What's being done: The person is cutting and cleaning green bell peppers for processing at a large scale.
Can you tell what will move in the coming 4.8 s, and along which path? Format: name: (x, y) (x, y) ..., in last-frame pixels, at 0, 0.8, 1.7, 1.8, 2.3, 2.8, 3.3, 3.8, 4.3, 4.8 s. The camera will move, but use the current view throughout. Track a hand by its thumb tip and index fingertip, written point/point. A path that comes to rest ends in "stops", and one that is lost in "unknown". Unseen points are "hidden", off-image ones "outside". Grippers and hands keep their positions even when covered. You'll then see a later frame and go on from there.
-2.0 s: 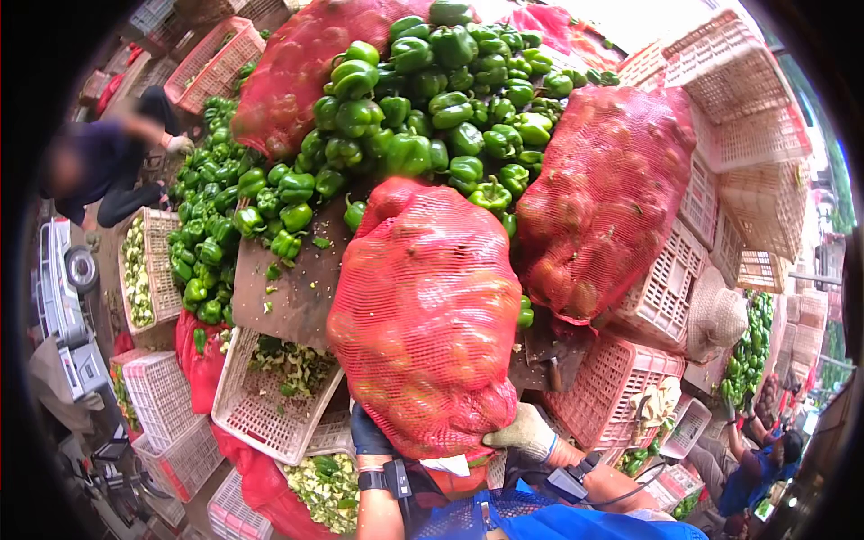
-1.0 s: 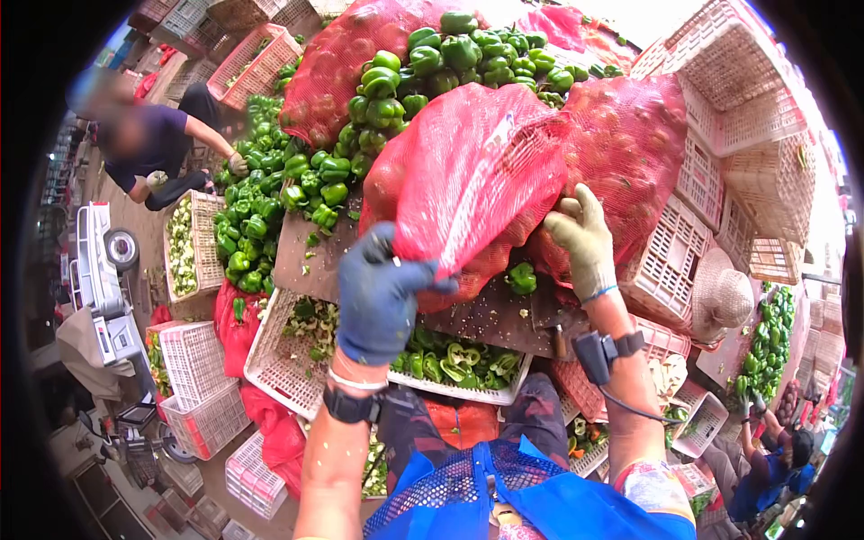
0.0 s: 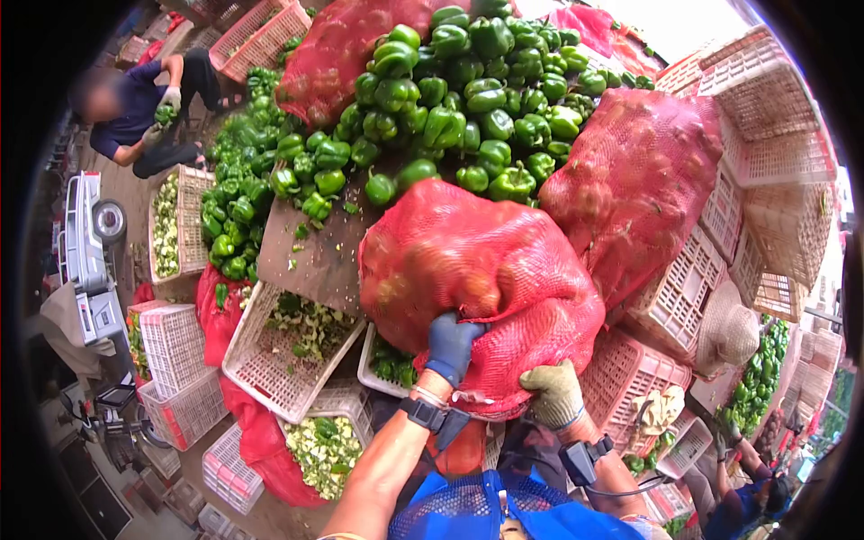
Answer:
red mesh sack: (479, 297) (649, 183) (525, 205) (523, 205) (547, 191) (584, 201) (570, 182) (492, 152) (461, 199) (504, 150)
dark green bell pepper: hidden hidden (359, 296) (360, 291) (362, 276) stops
left hand: (486, 319)/(481, 314) (492, 44)/(479, 42) (359, 301)/(341, 314) (374, 290)/(346, 302) (371, 310)/(340, 300) (439, 340)/(386, 289) (533, 164)/(522, 141) (370, 88)/(378, 81) (378, 267)/(385, 250) (447, 110)/(460, 92)
right hand: (525, 377)/(526, 374) (742, 234)/(733, 184) (532, 265)/(529, 256) (528, 265)/(527, 257) (642, 178)/(622, 161) (674, 72)/(654, 61) (606, 281)/(624, 238) (581, 225)/(554, 216) (572, 225)/(572, 221) (565, 304)/(564, 308)

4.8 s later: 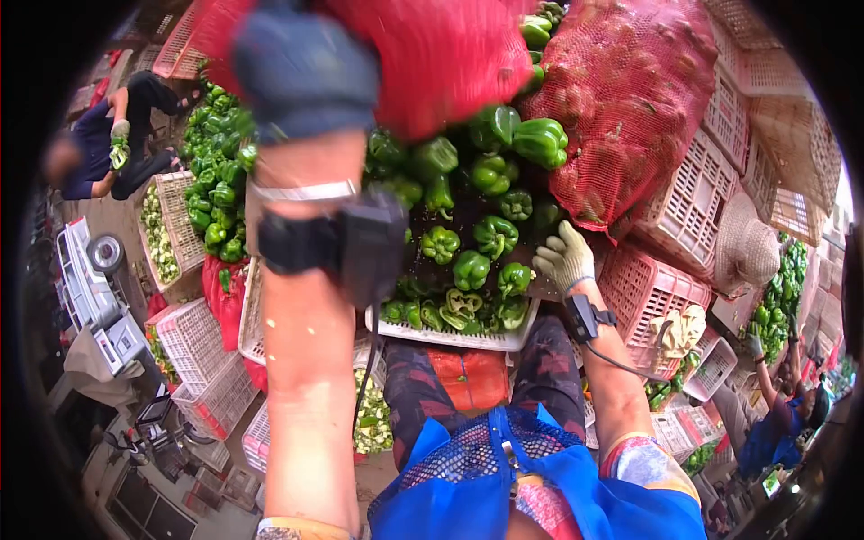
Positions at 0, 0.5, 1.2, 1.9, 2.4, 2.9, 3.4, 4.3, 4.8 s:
red mesh sack: (425, 61) (356, 11) (306, 186) hidden hidden hidden (235, 357) hidden hidden
round light green bell pepper: hidden hidden hidden hidden hidden hidden hidden (243, 213) (283, 222)
right hand: (561, 222)/(562, 226) (543, 223)/(541, 231) (470, 112)/(422, 113) unknown

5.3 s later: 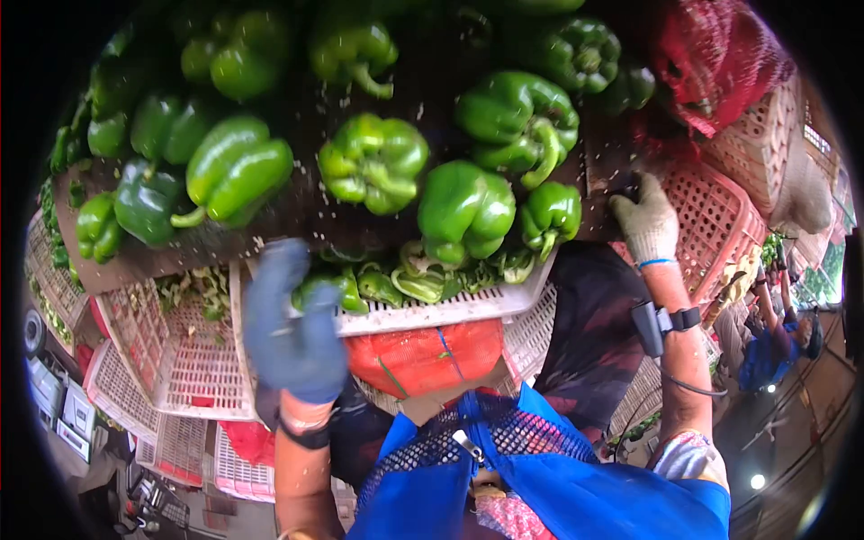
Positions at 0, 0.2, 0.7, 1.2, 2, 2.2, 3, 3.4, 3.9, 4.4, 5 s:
cleaver with wooden handle: (610, 169) (620, 163) (667, 253) (618, 304) (576, 202) (601, 189) (655, 207) (524, 87) (651, 331) (514, 146) (432, 190)
small green bell pepper: (551, 216) (551, 216) (551, 216) (551, 216) (571, 206) (593, 202) hidden hidden hidden hidden hidden
small green bell pepper: hidden hidden hidden hidden (526, 287) (550, 281) (584, 223) (584, 223) hidden hidden hidden
left hand: (324, 285)/(287, 246) (386, 271)/(375, 242) (463, 310)/(459, 291) (508, 276)/(494, 263) (514, 281)/(484, 283) (541, 277)/(510, 275) (563, 237)/(549, 225) (482, 303)/(477, 292) (421, 279)/(389, 248) (439, 239)/(415, 195) (317, 266)/(297, 248)
right hand: (618, 197)/(634, 174) (627, 203)/(632, 188) (647, 305)/(648, 284) (596, 351)/(606, 327) (592, 269)/(590, 250) (619, 261)/(617, 238) (634, 277)/(636, 254) (561, 186)/(564, 166) (584, 390)/(605, 366) (514, 260)/(529, 226) (448, 277)/(452, 255)

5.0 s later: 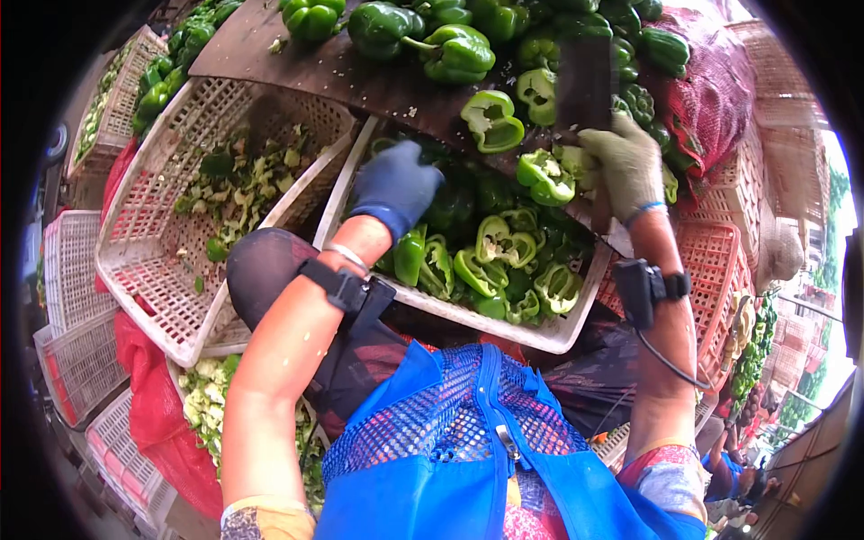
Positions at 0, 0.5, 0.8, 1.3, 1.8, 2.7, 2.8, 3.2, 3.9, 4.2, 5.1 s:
cleaver with wooden handle: (585, 92) (565, 214) (561, 206) (513, 170) (600, 112) outside (395, 2) outside (304, 12) outside (641, 93)
long green bell pepper with stem: (458, 54) (458, 54) (458, 54) (483, 55) (490, 104) hidden hidden hidden hidden hidden hidden
dark green bell pepper: (383, 30) (383, 30) (383, 30) (383, 30) (383, 30) (383, 30) (383, 30) (367, 12) hidden hidden hidden
left hand: (430, 170)/(418, 153) (457, 194)/(445, 177) (453, 199)/(447, 165) (477, 75)/(484, 26) (491, 92)/(460, 86) (310, 37)/(316, 40) (310, 41)/(313, 45) (370, 65)/(354, 72) (304, 50)/(300, 61) (311, 45)/(317, 51) (336, 40)/(312, 44)
right hand: (586, 133)/(585, 132) (571, 268)/(568, 252) (567, 252)/(566, 243) (542, 229)/(540, 217) (598, 172)/(596, 164) (430, 8)/(438, 7) (423, 43)/(424, 41) (394, 29)/(402, 28) (335, 27)/(349, 24) (457, 38)/(468, 40) (635, 164)/(632, 162)

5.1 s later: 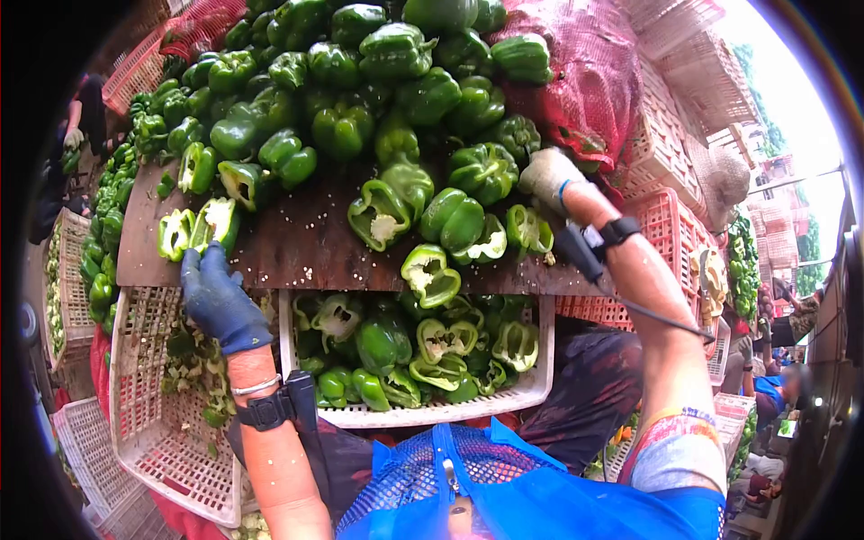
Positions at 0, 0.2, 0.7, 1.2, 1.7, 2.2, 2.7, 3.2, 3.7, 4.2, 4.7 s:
cleaver with wooden handle: (511, 131) (539, 133) (537, 127) outside outside (427, 47) (440, 11) (564, 109) (625, 187) (586, 245) (586, 249)
left hand: (210, 245)/(197, 244) (205, 255)/(194, 252) (214, 252)/(198, 249) (216, 249)/(202, 247) (217, 246)/(204, 242) (227, 242)/(214, 241) (228, 236)/(213, 235) (230, 238)/(218, 235) (234, 243)/(225, 228) (273, 236)/(263, 220) (280, 235)/(271, 216)
right hand: (538, 199)/(535, 198) (544, 181)/(545, 174) (506, 91)/(514, 99) outside (493, 21)/(494, 19) (471, 82)/(468, 72) (460, 50)/(458, 50) (354, 170)/(364, 165) (625, 204)/(618, 213) (588, 257)/(585, 263) (556, 244)/(573, 229)

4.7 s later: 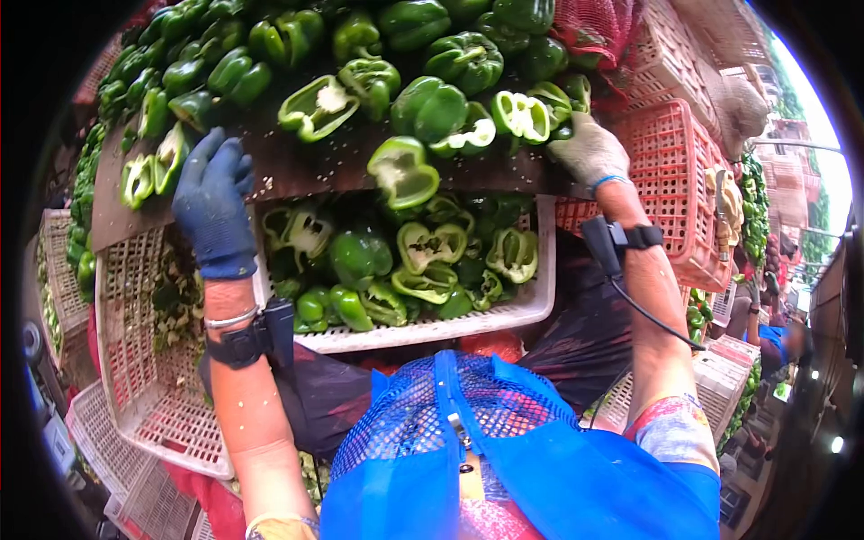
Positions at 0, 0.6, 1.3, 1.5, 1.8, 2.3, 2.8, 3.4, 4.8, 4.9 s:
green bell pepper half: (562, 132) (459, 257) (432, 302) (425, 286) (441, 266) hidden hidden hidden hidden hidden
green bell pepper half: hidden (572, 87) (572, 87) (572, 87) (572, 87) (572, 87) (570, 87) (513, 210) hidden hidden
green bell pepper half: (551, 103) (551, 103) (551, 103) (551, 103) (551, 103) (556, 112) (488, 280) hidden hidden hidden
green bell pepper half: (520, 116) (520, 116) (520, 116) (520, 116) (520, 116) (520, 116) (520, 116) (520, 116) (510, 127) (512, 137)
left hand: (227, 145)/(222, 130) (465, 290)/(458, 263) (435, 332)/(413, 335) (424, 318)/(402, 322) (146, 324)/(143, 318) (317, 269)/(299, 234) (402, 262)/(395, 233) (523, 238)/(511, 184) (348, 245)/(336, 217) (472, 224)/(441, 197)
right hand: (553, 138)/(573, 126) (499, 283)/(472, 234) (440, 308)/(421, 301) (437, 303)/(415, 299) (449, 285)/(446, 247) (554, 101)/(565, 95) (583, 106)/(599, 92) (543, 266)/(554, 184) (520, 114)/(514, 87) (527, 126)/(524, 106)

